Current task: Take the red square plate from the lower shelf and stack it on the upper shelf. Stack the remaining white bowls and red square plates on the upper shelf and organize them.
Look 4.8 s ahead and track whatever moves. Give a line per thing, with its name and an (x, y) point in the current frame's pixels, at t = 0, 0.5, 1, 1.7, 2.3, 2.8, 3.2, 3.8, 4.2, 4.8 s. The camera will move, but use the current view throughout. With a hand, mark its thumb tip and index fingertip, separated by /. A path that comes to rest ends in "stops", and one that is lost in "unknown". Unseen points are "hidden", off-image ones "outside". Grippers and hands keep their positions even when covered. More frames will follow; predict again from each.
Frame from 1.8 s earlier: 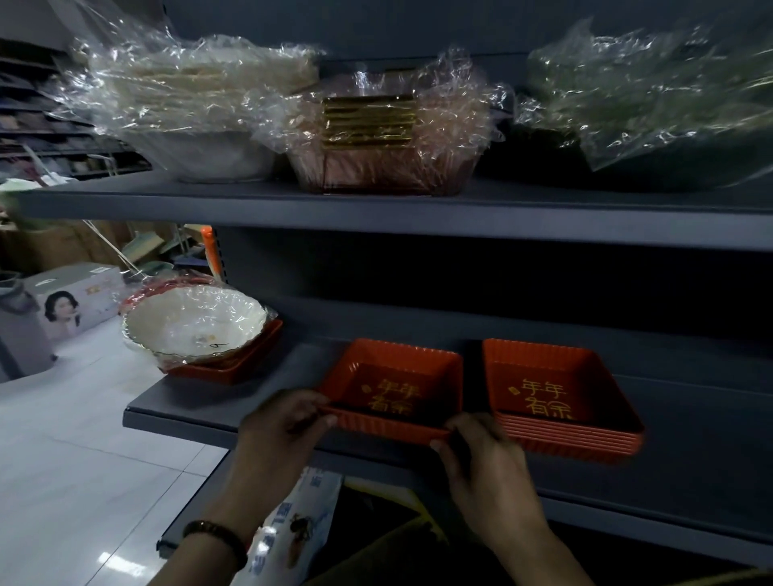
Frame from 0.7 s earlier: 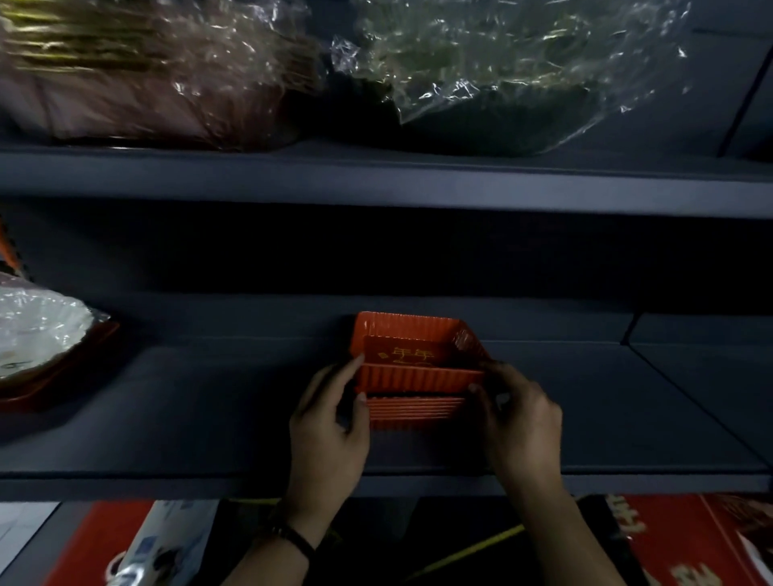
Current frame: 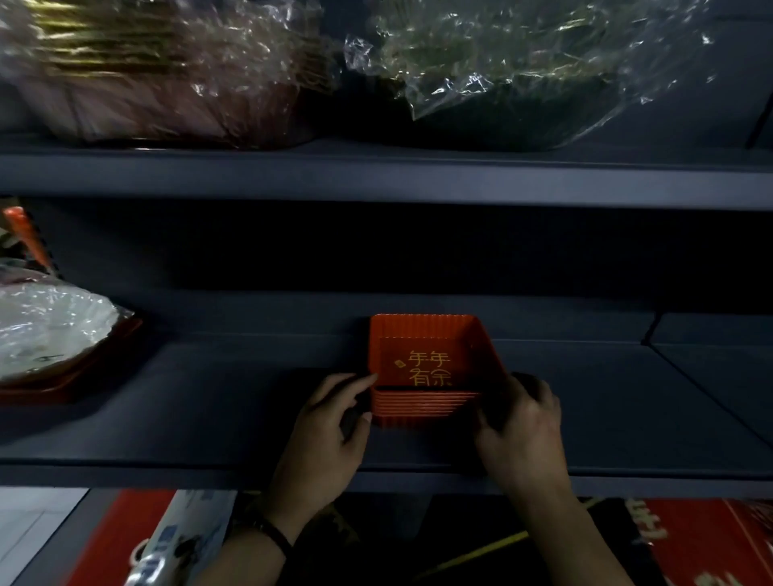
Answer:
white scalloped bowl in plastic wrap: (46, 326) (46, 326) (46, 326) (24, 332) (19, 337) outside outside hidden outside outside
left hand: (370, 413)/(378, 371) (133, 463)/(145, 463) outside outside outside outside unknown
right hand: (475, 411)/(486, 381) (252, 451)/(244, 435) (9, 406)/outside (45, 370)/(56, 366) (62, 355)/(43, 342) outside outside unknown

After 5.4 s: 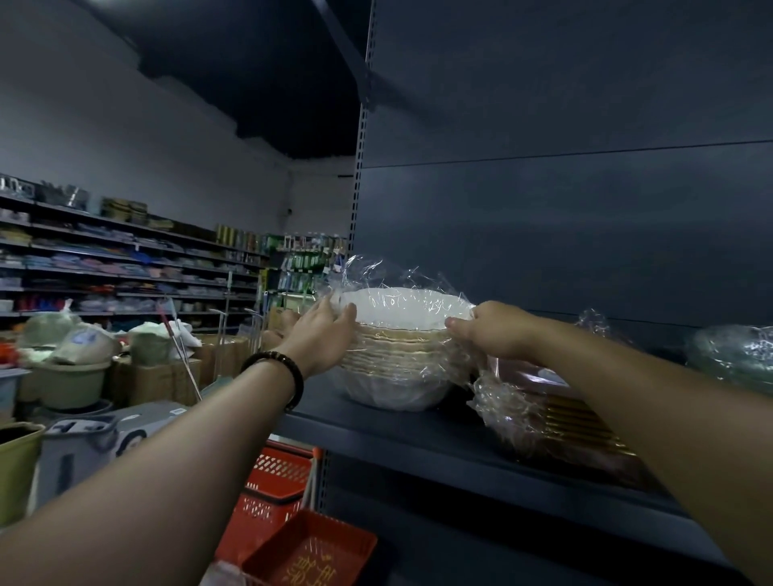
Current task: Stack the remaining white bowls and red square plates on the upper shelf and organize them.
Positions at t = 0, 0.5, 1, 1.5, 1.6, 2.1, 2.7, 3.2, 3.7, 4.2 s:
red square plate with gold characters: (310, 557) (310, 557) (310, 557) (303, 568) (304, 568) outside outside outside outside outside
left hand: (349, 302)/(336, 305) (315, 401)/(326, 405) outside outside outside outside outside outside outside outside
right hand: (446, 317)/(470, 331) (426, 388)/(406, 359) outside outside outside outside outside outside outside outside

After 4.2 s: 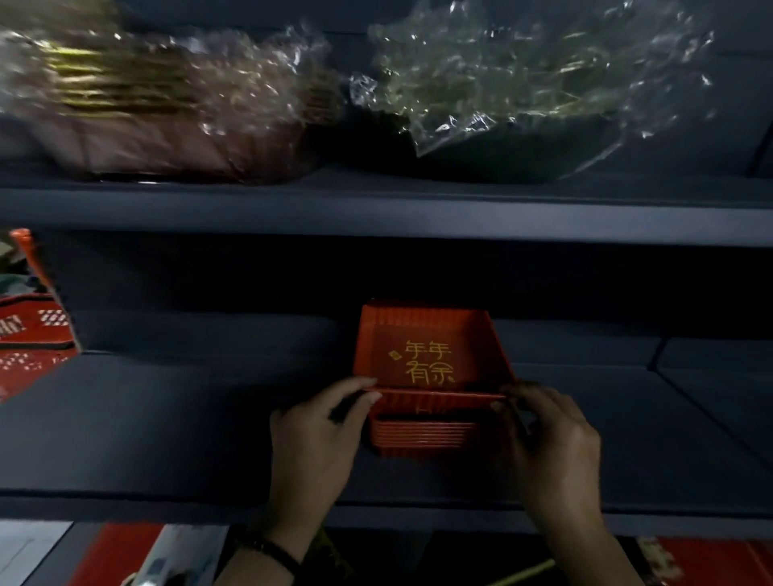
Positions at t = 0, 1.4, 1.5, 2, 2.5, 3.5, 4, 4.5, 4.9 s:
red square plate with gold characters: (430, 359) (436, 379) (440, 380) (550, 423) outside outside outside outside outside
stack of red square plates: (428, 430) (438, 422) (441, 423) (549, 486) outside outside (718, 189) (728, 189) (730, 192)
left hand: (378, 399)/(378, 379) (367, 387)/(381, 396) (374, 388)/(391, 400) (455, 431)/(469, 456) outside outside outside outside outside
right hand: (502, 412)/(502, 392) (507, 408)/(491, 419) (516, 411)/(497, 422) (705, 494)/(677, 508) unknown

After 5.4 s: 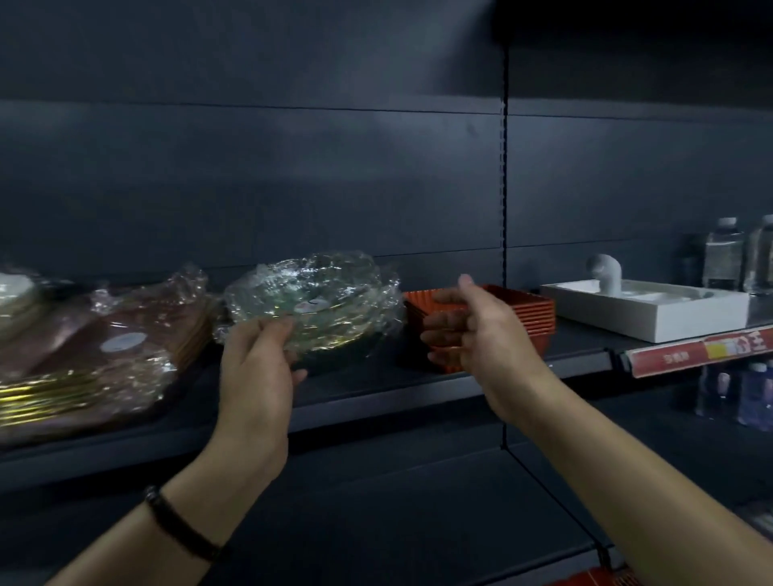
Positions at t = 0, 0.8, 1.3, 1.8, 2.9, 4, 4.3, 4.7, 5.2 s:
stack of wrapped green bowls: (314, 308) (321, 310) (327, 318) (341, 319) (387, 311) stops
stack of wrapped pink trays with gold handles: (103, 356) (103, 356) (103, 356) (103, 356) (105, 358) (140, 362) (139, 358) (141, 359) (132, 356)
left hand: (284, 320)/(292, 317) (208, 286)/(259, 305) (185, 294)/(231, 319) (194, 303)/(244, 315) outside (9, 391)/(54, 390) (12, 384)/(37, 402) (17, 386)/(61, 369) outside
right hand: (459, 276)/(431, 303) (389, 264)/(359, 293) (424, 273)/(371, 311) (429, 277)/(378, 308) (133, 326)/(129, 340) (155, 346)/(162, 336) (165, 338)/(167, 322) (172, 344)/(174, 336) outside

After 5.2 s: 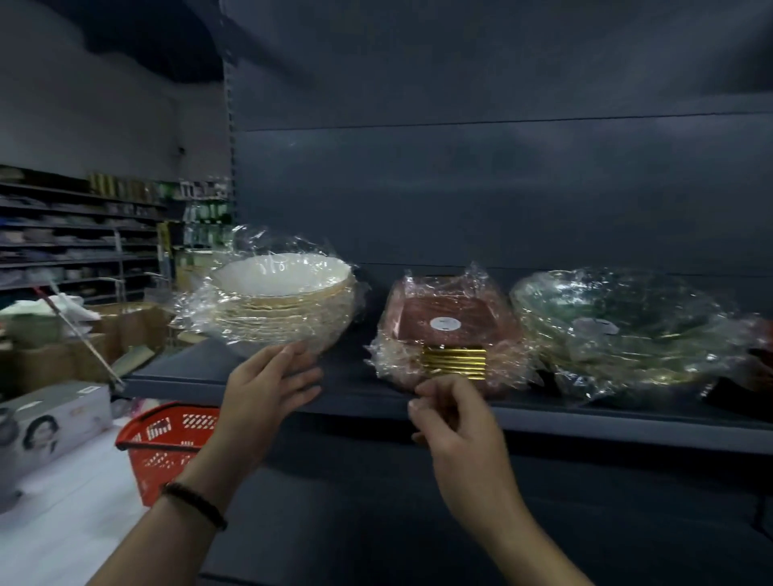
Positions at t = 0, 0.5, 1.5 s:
white scalloped bowl in plastic wrap: (281, 279) (281, 279) (303, 284)
stack of wrapped white bowls: (275, 320) (275, 320) (295, 332)
left hand: (288, 350)/(303, 349) (147, 321)/(200, 343) (148, 316)/(206, 337)
right hand: (410, 404)/(415, 398) (329, 306)/(321, 311) (325, 337)/(325, 330)

